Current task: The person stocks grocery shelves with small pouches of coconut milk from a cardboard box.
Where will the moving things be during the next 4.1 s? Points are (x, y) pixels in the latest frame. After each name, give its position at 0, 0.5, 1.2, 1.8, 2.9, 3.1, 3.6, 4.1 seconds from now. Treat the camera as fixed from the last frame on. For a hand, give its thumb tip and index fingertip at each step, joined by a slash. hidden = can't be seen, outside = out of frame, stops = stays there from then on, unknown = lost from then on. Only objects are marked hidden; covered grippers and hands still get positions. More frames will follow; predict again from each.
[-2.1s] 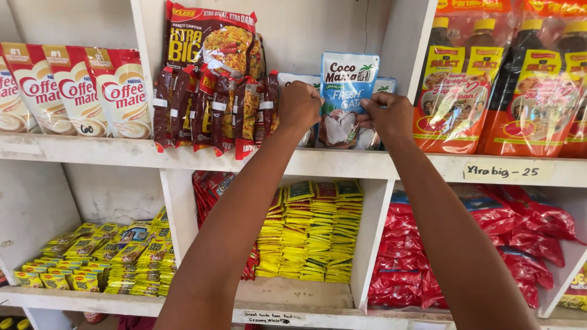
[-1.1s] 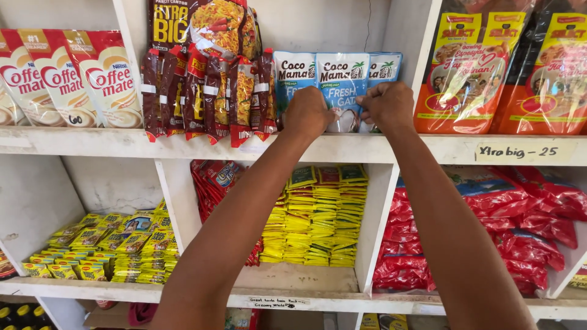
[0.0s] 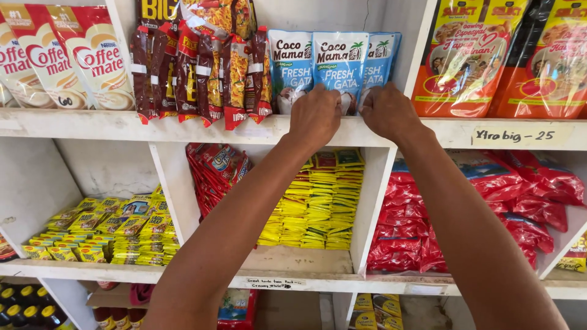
blue Coco Mama coconut milk pouch: (339, 73) (339, 71) (339, 69) (339, 69) (349, 72) (352, 70) (344, 74) hidden
left hand: (339, 108)/(336, 106) (294, 106)/(296, 106) (309, 104)/(306, 104) (305, 98)/(299, 102) (337, 98)/(327, 92) (349, 104)/(330, 91) (345, 103)/(332, 90) (338, 198)/(330, 196)
right hand: (364, 107)/(370, 104) (352, 106)/(345, 106) (347, 109)/(344, 108) (356, 88)/(361, 87) (369, 88)/(374, 91) (366, 91)/(373, 93) (379, 90)/(379, 87) (352, 239)/(351, 237)

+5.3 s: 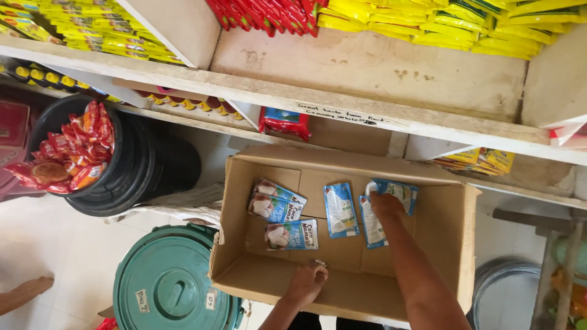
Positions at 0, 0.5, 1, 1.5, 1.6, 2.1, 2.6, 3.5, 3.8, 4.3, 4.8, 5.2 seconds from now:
blue Coco Mama coconut milk pouch: (394, 195) (396, 231) (349, 281) (342, 265) (345, 288) (415, 322) outside outside outside outside outside outside
left hand: (323, 276)/(327, 275) (330, 269)/(333, 270) (353, 257)/(360, 261) (351, 293)/(348, 256) (350, 309)/(351, 265) outside/(374, 308) outside/(377, 327) (397, 271)/(382, 229) (393, 316)/(393, 269) (393, 325)/(403, 290) (387, 311)/(400, 271) (427, 284)/(427, 263)
right hand: (370, 186)/(382, 204) (402, 241)/(404, 247) (369, 303)/(368, 297) (374, 297)/(387, 268) (383, 301)/(385, 267) (435, 294)/(421, 269) (482, 322)/(469, 296) outside outside/(531, 296) outside/(416, 301) (445, 303)/(438, 285) (548, 276)/(519, 259)

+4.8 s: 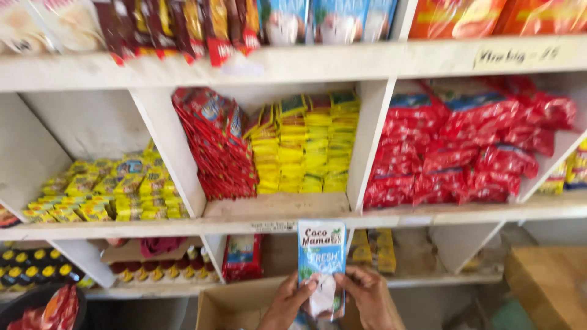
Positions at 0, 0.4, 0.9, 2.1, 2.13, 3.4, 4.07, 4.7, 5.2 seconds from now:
blue Coco Mama coconut milk pouch: (322, 269) (320, 225) outside outside outside outside outside outside outside
left hand: (314, 288)/(316, 269) (304, 231)/(308, 233) (289, 14)/(290, 24) outside outside (300, 48)/outside (290, 45)/outside (289, 49)/outside (262, 7)/(261, 6)
right hand: (339, 275)/(335, 271) (343, 226)/(337, 227) (354, 27)/(350, 31) outside outside (317, 11)/(325, 11) (310, 32)/(323, 19) (312, 30)/(324, 17) (310, 18)/(320, 18)

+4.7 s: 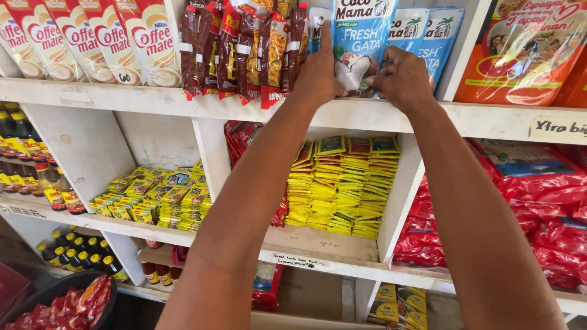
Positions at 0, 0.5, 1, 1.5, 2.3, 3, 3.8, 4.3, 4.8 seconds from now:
blue Coco Mama coconut milk pouch: (360, 41) (355, 47) (357, 56) (356, 56) (361, 49) (360, 46) hidden hidden hidden
left hand: (345, 93)/(322, 20) (326, 57)/(326, 56) (333, 68)/(330, 62) (330, 66)/(333, 64) (357, 88)/(372, 90) (352, 105)/(351, 100) outside outside outside
right hand: (369, 80)/(381, 70) (368, 70)/(378, 70) (364, 86)/(373, 94) (403, 72)/(416, 79) (411, 81)/(427, 85) (379, 90)/(368, 82) outside outside outside

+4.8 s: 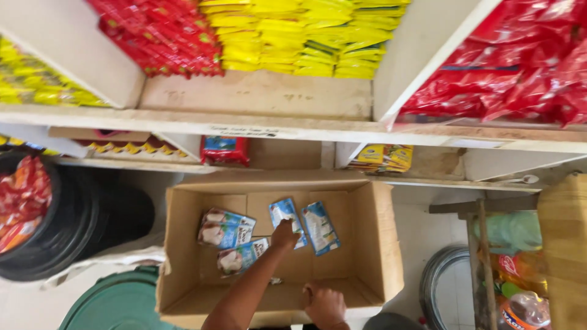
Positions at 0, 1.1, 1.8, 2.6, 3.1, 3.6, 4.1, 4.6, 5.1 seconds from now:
blue Coco Mama coconut milk pouch: (321, 227) (328, 244) (295, 269) (278, 261) (247, 253) (275, 260) (331, 153) (353, 73) (351, 79)
left hand: (301, 234)/(293, 219) (316, 239)/(311, 238) (247, 261)/(246, 260) (282, 299)/(279, 265) (261, 296)/(248, 262) (266, 294)/(266, 260) (299, 159)/(301, 158) (329, 68)/(334, 68) (328, 77)/(331, 78)
right hand: (305, 289)/(308, 288) (307, 290)/(311, 291) (292, 300)/(295, 269) (294, 247)/(287, 246) (274, 302)/(276, 279) (308, 266)/(305, 261) (356, 168)/(351, 167) (369, 100)/(368, 96) (357, 113)/(377, 87)

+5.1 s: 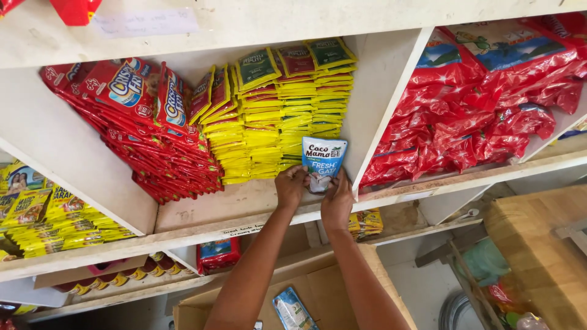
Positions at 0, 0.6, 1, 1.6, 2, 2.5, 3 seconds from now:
blue Coco Mama coconut milk pouch: (322, 165) (321, 160) (320, 160) (323, 162) (325, 162) (330, 154) (330, 154)
left hand: (305, 167)/(307, 167) (306, 165)/(307, 164) (305, 163)/(306, 161) (305, 163)/(308, 162) (308, 164)/(310, 163) (299, 168)/(294, 160) (253, 307)/(252, 310)
right hand: (332, 185)/(340, 167) (331, 188)/(336, 170) (331, 189)/(335, 170) (327, 194)/(336, 172) (330, 205)/(340, 182) (320, 257)/(321, 244) outside

